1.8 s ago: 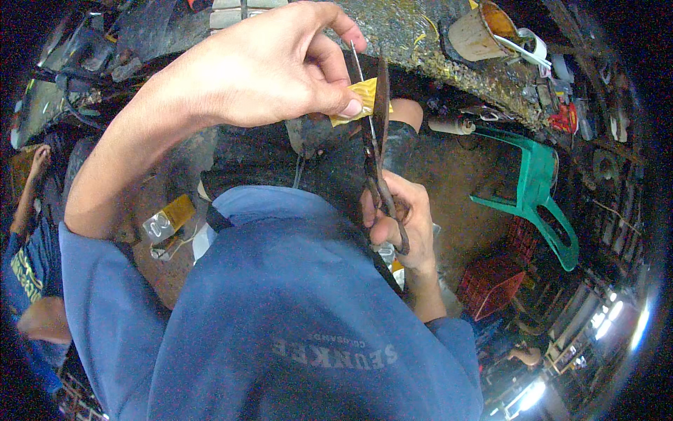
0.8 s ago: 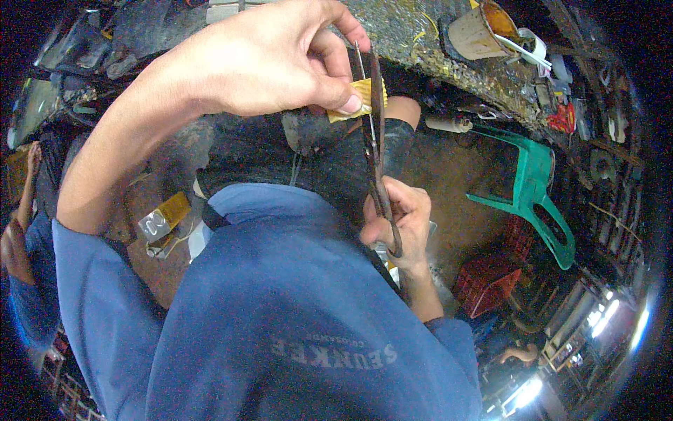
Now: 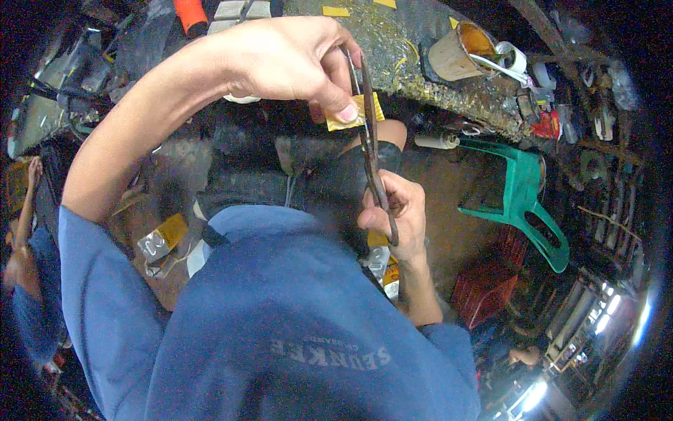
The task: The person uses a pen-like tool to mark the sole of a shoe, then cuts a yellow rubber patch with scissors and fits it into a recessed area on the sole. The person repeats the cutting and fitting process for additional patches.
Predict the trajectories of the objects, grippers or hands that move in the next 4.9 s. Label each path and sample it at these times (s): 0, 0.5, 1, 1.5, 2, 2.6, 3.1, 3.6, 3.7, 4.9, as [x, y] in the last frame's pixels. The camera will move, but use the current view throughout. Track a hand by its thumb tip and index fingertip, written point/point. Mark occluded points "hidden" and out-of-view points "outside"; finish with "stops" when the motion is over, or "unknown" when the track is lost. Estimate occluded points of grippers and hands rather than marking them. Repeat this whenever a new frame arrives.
large metal scissors: [371, 152] [377, 137] [399, 76] [378, 33] [397, 70] stops
yellow ribbed rubber patch: [353, 111] [363, 96] [364, 42] [322, 54] [348, 120] [393, 127] [432, 129] [403, 113] [397, 113] [377, 154]
black sneaker with white sole: [238, 17] [238, 17] [238, 17] [238, 17] [238, 17] [270, 16] [360, 101] [331, 86] [330, 85] [325, 87]
left hand: [355, 121]/[351, 80] [362, 103]/[368, 61] [369, 42]/[370, 19] [319, 66]/[330, 30] [350, 132]/[354, 75] [295, 9]/outside [347, 122]/[423, 98] [317, 127]/[294, 94] [329, 131]/[319, 86] [346, 169]/[321, 77]
right hand: [346, 213]/[382, 211] [342, 197]/[386, 202] [377, 95]/[406, 117] [381, 62]/[400, 57] [365, 119]/[361, 117] [406, 137]/[399, 129] [445, 138]/[423, 122] [412, 122]/[398, 113] [409, 123]/[395, 113] [391, 158]/[394, 156]

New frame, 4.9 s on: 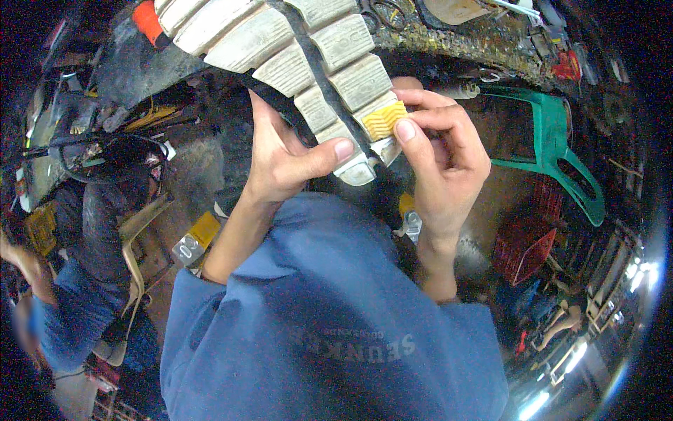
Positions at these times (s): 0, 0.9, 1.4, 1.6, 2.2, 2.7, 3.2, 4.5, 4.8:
yellow ribbed rubber patch: [385, 120] [376, 128] [378, 117] [373, 117] [372, 124] [365, 122] [359, 115] [363, 153] [374, 149]
black sneaker with white sole: [300, 58] [273, 67] [301, 68] [295, 67] [293, 73] [288, 83] [289, 82] [256, 80] [262, 70]
left hand: [350, 144]/[302, 48] [357, 145]/[340, 88] [357, 131]/[345, 80] [354, 132]/[340, 84] [312, 114]/[331, 89] [343, 132]/[334, 90] [319, 115]/[332, 88] [344, 174]/[324, 71] [363, 182]/[336, 84]
right hand: [403, 121]/[405, 118] [391, 134]/[420, 117] [397, 136]/[411, 106] [394, 136]/[409, 111] [390, 143]/[397, 114] [383, 141]/[388, 108] [393, 135]/[386, 104] [391, 155]/[399, 139] [395, 151]/[401, 135]

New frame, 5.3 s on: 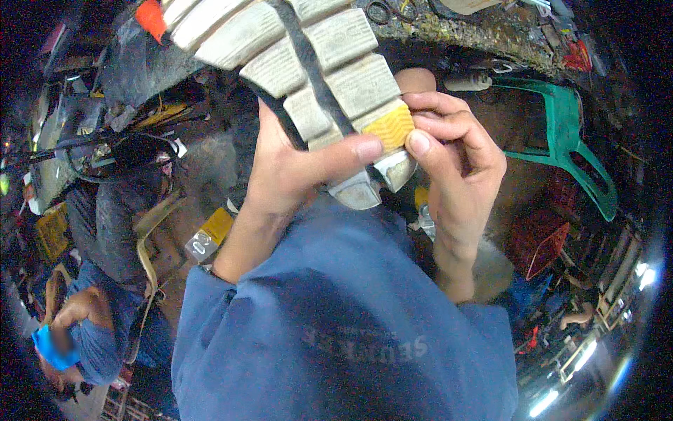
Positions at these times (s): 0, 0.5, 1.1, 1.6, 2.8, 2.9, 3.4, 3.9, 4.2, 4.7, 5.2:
large metal scissors: [384, 8] [384, 8] [384, 8] [384, 8] [384, 8] [384, 8] outside outside [464, 27] [402, 122] [397, 123]
yellow ribbed rubber patch: [389, 128] [391, 120] [414, 153] [413, 138] [411, 49] [393, 45] [309, 35] [302, 43] [307, 46] [349, 54] [358, 62]
black sneaker with white sole: [310, 74] [318, 73] [316, 76] [328, 59] outside stops
left hand: [373, 146]/[348, 68] [373, 130]/[351, 64] [395, 172]/[372, 97] [388, 140]/[333, 56] [326, 5]/outside [358, 46]/[363, 29] [287, 39]/[301, 34] [269, 47]/[297, 40] [288, 48]/[301, 40] [339, 53]/[342, 46] [351, 60]/[352, 53]
right hand: [412, 140]/[416, 125] [413, 131]/[418, 122] [426, 156]/[436, 134] [421, 141]/[435, 117] [426, 78]/[426, 45] [410, 71]/[412, 41] [382, 1]/outside outside [472, 87]/[445, 77] [375, 215]/[408, 161] [364, 210]/[402, 156]

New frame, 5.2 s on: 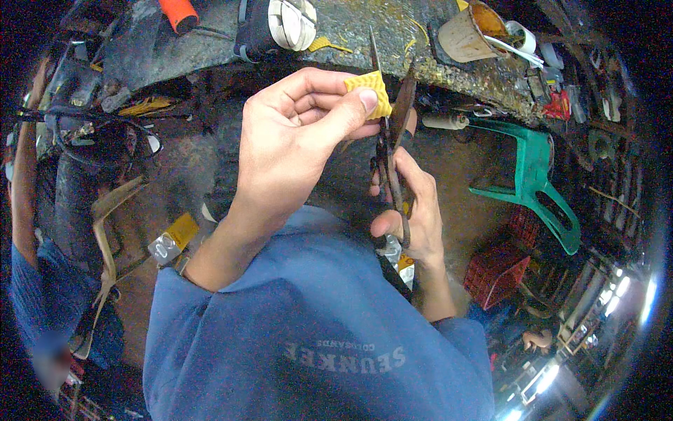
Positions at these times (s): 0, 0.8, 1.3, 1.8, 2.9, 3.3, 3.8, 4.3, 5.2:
large metal scissors: [388, 154] [393, 153] [393, 154] [391, 153] [393, 158] [393, 160] [393, 160] [391, 159] [468, 91]
yellow ribbed rubber patch: [369, 95] [374, 97] [374, 99] [370, 102] [378, 110] [379, 118] [378, 119] [378, 121] [380, 104]
left hand: [365, 92]/[365, 85] [372, 97]/[372, 90] [373, 98]/[372, 93] [369, 97]/[369, 93] [379, 102]/[380, 99] [382, 111]/[380, 107] [382, 109]/[380, 108] [383, 114]/[380, 111] [363, 98]/[372, 97]
right hand: [346, 230]/[386, 184] [348, 225]/[399, 192] [349, 226]/[402, 199] [351, 219]/[405, 203] [346, 227]/[400, 201] [345, 229]/[399, 200] [344, 226]/[400, 204] [349, 227]/[392, 199] [389, 127]/[403, 123]

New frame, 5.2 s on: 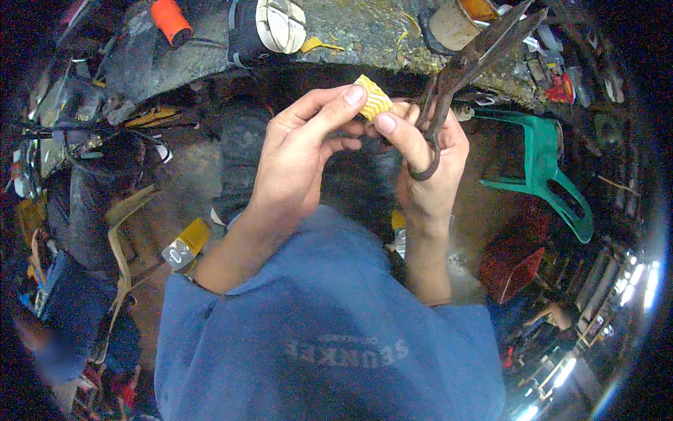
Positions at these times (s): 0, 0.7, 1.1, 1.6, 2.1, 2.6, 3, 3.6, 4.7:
large metal scissors: [454, 76] [446, 77] [404, 136] [385, 148] [387, 151] [388, 149] [388, 148] [386, 145] outside
yellow ribbed rubber patch: [371, 98] [362, 113] [355, 86] [367, 91] [369, 94] [368, 94] [367, 95] hidden [302, 88]
left hand: [353, 93]/[364, 92] [360, 106]/[361, 100] [344, 79]/[348, 70] [352, 82]/[358, 71] [360, 86]/[356, 78] stops
right hand: [380, 120]/[396, 115] [389, 143]/[410, 138] [359, 198]/[387, 189] [341, 216]/[386, 189] [343, 219]/[389, 188] [343, 221]/[393, 190] [340, 221]/[397, 192] [341, 211]/[400, 198] [381, 18]/[394, 7]

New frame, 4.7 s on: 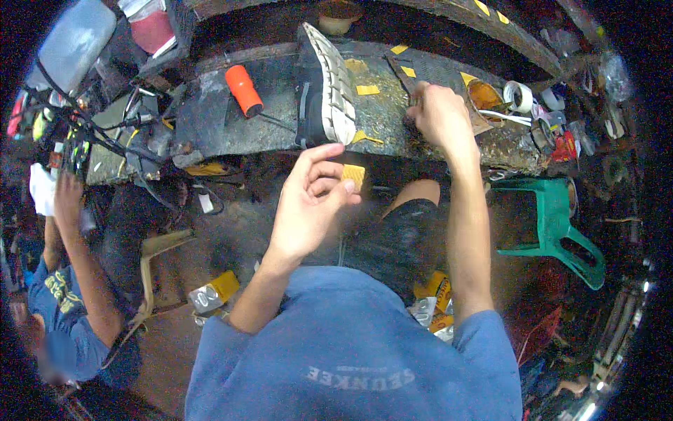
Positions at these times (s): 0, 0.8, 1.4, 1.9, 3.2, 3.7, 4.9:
yellow ribbed rubber patch: [353, 177] [419, 191] [395, 194] [388, 195] [388, 214] [388, 212] [406, 221]
black sneaker with white sole: [326, 89] [317, 86] [346, 137] [350, 147] [349, 157] [341, 147] [379, 177]
left hand: [353, 183]/[341, 151] [331, 89]/[283, 76] [357, 176]/[303, 120] [361, 184]/[310, 125] [376, 212]/[317, 135] [376, 211]/[309, 134] [400, 214]/[359, 148]
right hand: [411, 115]/[421, 104] [426, 196]/[422, 186] [410, 195]/[408, 183] [400, 196]/[405, 181] [395, 217]/[408, 211] [398, 218]/[409, 212] [418, 230]/[422, 207]

